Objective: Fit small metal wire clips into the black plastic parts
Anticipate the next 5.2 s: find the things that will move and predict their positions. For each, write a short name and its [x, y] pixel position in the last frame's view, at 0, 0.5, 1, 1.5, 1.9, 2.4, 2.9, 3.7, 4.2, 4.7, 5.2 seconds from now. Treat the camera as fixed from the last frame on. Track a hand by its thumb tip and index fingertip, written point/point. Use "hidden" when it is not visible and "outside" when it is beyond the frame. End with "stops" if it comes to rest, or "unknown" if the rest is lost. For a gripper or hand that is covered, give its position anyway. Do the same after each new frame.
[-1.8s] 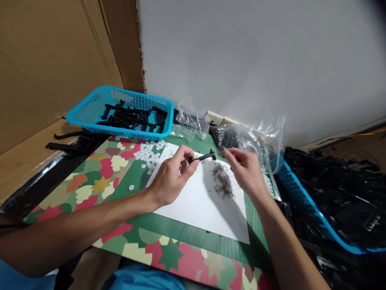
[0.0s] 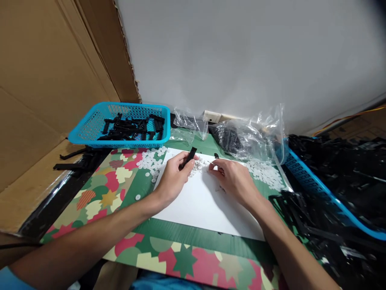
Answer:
black plastic part: [188, 158] [191, 161] [194, 164] [195, 168] [192, 164] [194, 165] [192, 164] [206, 172] [202, 181] stops
small metal wire clip: hidden hidden [203, 166] [205, 168] [204, 169] [202, 171] [203, 168] [216, 168] [212, 174] [211, 176] [209, 176]
right hand: [217, 171]/[213, 173] [213, 174]/[209, 177] [213, 178]/[203, 175] [213, 174]/[206, 171] [213, 174]/[208, 172] [213, 175]/[206, 174] [207, 171]/[205, 172] [218, 167]/[218, 170] [214, 173]/[216, 180] [213, 175]/[215, 182] [210, 175]/[213, 181]

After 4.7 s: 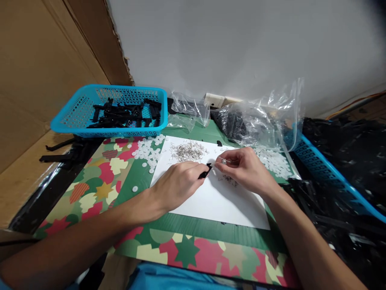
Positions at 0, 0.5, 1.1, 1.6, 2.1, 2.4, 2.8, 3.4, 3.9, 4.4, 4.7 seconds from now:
black plastic part: [204, 172] [204, 172] [204, 173] [205, 174] [204, 175] [204, 176] [202, 176] [202, 172] [213, 164] hidden hidden
left hand: [204, 176]/[209, 176] [203, 176]/[209, 174] [202, 175]/[208, 174] [203, 178]/[206, 177] [204, 177]/[204, 180] [202, 178]/[205, 179] [202, 180]/[207, 180] [204, 175]/[209, 173] [213, 165]/[213, 154] [197, 163]/[201, 161] [185, 144]/[189, 143]
right hand: [215, 163]/[217, 170] [213, 164]/[216, 170] [216, 164]/[217, 170] [222, 148]/[210, 153] [218, 148]/[209, 152] [216, 148]/[208, 153] [216, 150]/[208, 156] [218, 150]/[208, 154] [229, 168]/[221, 165] [344, 207]/[347, 213] [336, 202]/[342, 200]

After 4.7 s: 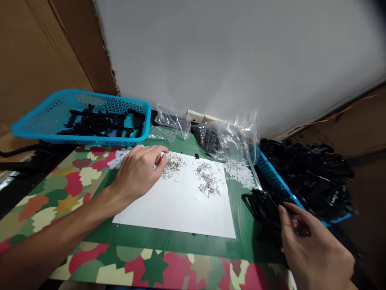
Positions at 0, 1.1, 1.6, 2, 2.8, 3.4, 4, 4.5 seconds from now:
black plastic part: hidden hidden [128, 95] [187, 163] [181, 175] [175, 177] [177, 176] [177, 189]
thin metal pin tool: hidden hidden hidden hidden hidden [195, 198] [199, 194] [201, 192]
left hand: [163, 156]/[167, 155] [134, 121]/[127, 117] [136, 99]/[127, 107] [186, 166]/[187, 156] [183, 174]/[183, 175] [187, 176]/[180, 183] [187, 176]/[184, 185] [188, 178]/[182, 191]
right hand: [281, 208]/[286, 206] [182, 178]/[178, 179] [187, 173]/[184, 177] [200, 170]/[199, 164] [199, 177]/[194, 168] [197, 187]/[185, 178] [191, 182]/[188, 186] [196, 182]/[190, 186]

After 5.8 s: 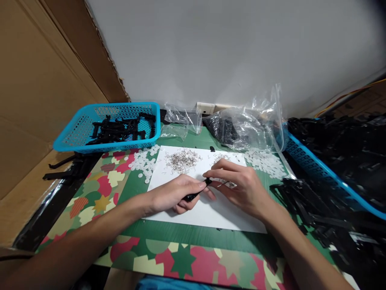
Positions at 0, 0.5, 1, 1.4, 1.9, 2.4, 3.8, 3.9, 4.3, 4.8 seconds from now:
black plastic part: [197, 191] [197, 174] [202, 175] [202, 176] [201, 176] [200, 175] [185, 159] [173, 147] [175, 146] [177, 148]
thin metal pin tool: [213, 184] [213, 173] [214, 163] [210, 167] [210, 167] [209, 168] hidden hidden hidden hidden
left hand: [207, 181]/[208, 199] [199, 177]/[201, 174] [200, 186]/[197, 181] [201, 185]/[196, 182] [201, 184]/[195, 182] [200, 185]/[196, 182] [188, 161]/[189, 155] [177, 149]/[178, 142] [180, 149]/[182, 141] [183, 152]/[183, 143]
right hand: [215, 178]/[206, 176] [221, 163]/[212, 155] [210, 159]/[202, 160] [209, 159]/[204, 162] [211, 158]/[208, 161] [207, 161]/[202, 164] [225, 156]/[216, 156] [219, 158]/[212, 158] [201, 160]/[198, 162] [200, 160]/[199, 162]

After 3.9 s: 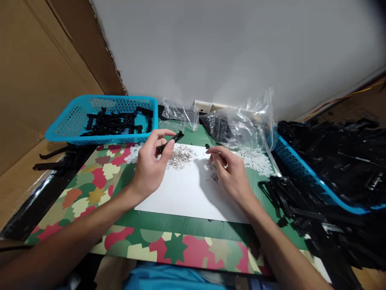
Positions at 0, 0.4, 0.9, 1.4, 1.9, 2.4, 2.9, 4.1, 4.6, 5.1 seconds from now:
black plastic part: [171, 142] [173, 141] [174, 143] [176, 147] [174, 148] [178, 151] [179, 153] [183, 153] [188, 153] [192, 159]
small metal wire clip: hidden hidden hidden hidden hidden hidden hidden [194, 159] [195, 165] [192, 169]
left hand: [174, 143]/[176, 137] [177, 144]/[179, 137] [180, 147]/[180, 138] [184, 148]/[182, 137] [183, 147]/[184, 147] [188, 153]/[190, 152] [189, 154]/[192, 154] [192, 161]/[194, 164] [190, 165]/[197, 167] [196, 171]/[198, 149]
right hand: [214, 154]/[207, 155] [196, 156]/[194, 158] [196, 156]/[194, 158] [201, 155]/[197, 159] [208, 154]/[209, 156] [207, 157]/[205, 160] [205, 158]/[204, 160] [198, 161]/[196, 161] [199, 165]/[198, 167] [200, 170]/[194, 171]

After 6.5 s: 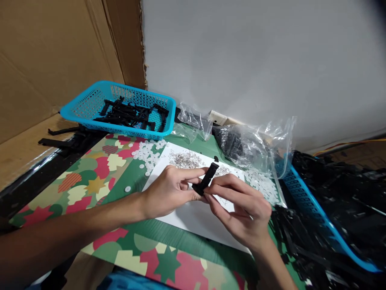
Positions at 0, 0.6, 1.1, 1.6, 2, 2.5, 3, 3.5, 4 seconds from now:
black plastic part: [206, 179] [207, 173] [212, 180] [206, 184] [196, 189] [197, 191] [196, 191] [195, 191] [203, 183]
left hand: [208, 198]/[211, 185] [209, 193]/[216, 175] [204, 188]/[209, 177] [200, 190]/[202, 187] [197, 192]/[197, 191] [198, 191]/[194, 194] [198, 190]/[194, 194] [198, 190]/[194, 194] [202, 193]/[196, 193]
right hand: [211, 196]/[204, 193] [217, 192]/[218, 172] [220, 184]/[219, 177] [244, 169]/[227, 165] [220, 165]/[200, 170] [219, 163]/[198, 171] [211, 167]/[192, 180] [213, 169]/[194, 182] [242, 163]/[222, 167]

